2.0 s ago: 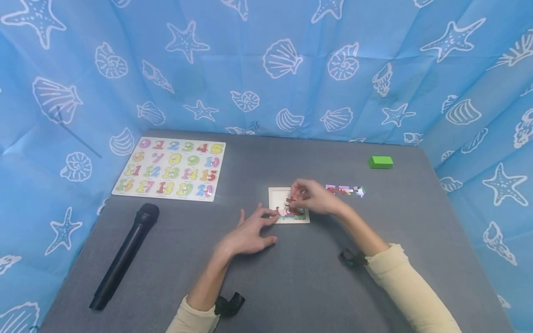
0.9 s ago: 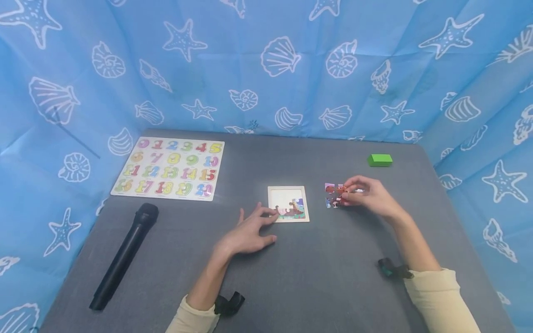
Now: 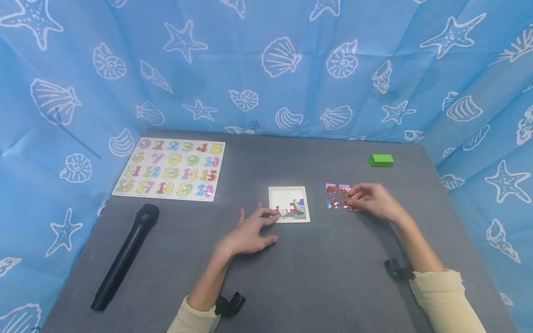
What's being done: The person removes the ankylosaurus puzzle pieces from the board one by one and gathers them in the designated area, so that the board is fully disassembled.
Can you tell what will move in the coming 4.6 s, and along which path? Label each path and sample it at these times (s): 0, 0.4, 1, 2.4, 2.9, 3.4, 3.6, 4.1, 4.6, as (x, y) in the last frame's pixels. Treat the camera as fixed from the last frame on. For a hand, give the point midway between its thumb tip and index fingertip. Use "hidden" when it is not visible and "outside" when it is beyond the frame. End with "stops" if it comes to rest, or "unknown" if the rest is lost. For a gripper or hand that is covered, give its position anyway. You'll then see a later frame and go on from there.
purple and blue jigsaw piece with dinosaur tail: (299, 203) (299, 203) (299, 203) (298, 204) (298, 205) (318, 204) (328, 205) (359, 199) (363, 202)
right hand: (354, 201) (354, 202) (330, 202) (301, 206) (305, 207) (322, 208) (332, 209) (363, 201) (369, 202)

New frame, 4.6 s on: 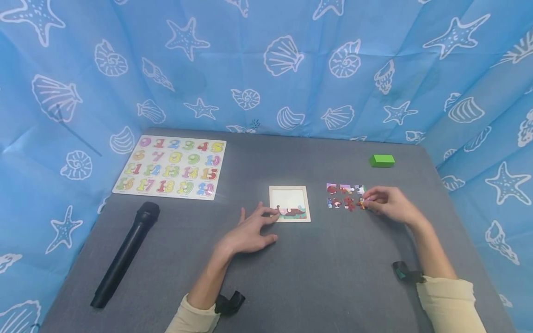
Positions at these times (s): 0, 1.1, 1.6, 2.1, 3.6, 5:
green and red corner jigsaw piece: (279, 212) (279, 212) (279, 212) (279, 213) (280, 211) (336, 218)
right hand: (369, 203) (348, 205) (305, 205) (285, 209) (287, 209) (340, 214)

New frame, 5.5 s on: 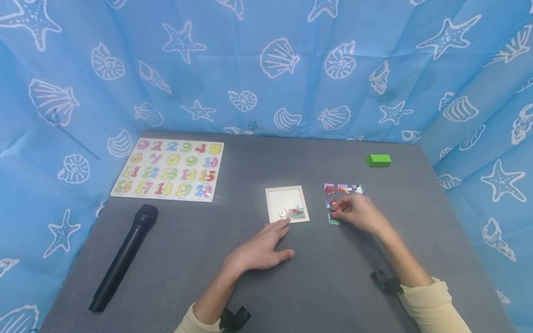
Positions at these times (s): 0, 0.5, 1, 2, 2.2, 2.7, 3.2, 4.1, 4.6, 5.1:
red, white and green jigsaw piece: (288, 215) (288, 215) (288, 215) (287, 215) (287, 214) (291, 213) (322, 215) (347, 219) (345, 221) hidden
right hand: (339, 215) (316, 214) (308, 216) (290, 215) (290, 216) (297, 210) (327, 213) (353, 218) (343, 215) (307, 214)

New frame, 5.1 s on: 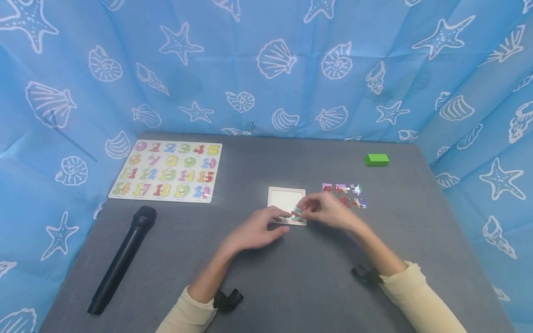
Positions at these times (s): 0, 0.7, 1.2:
left hand: (295, 222) (273, 208) (273, 208)

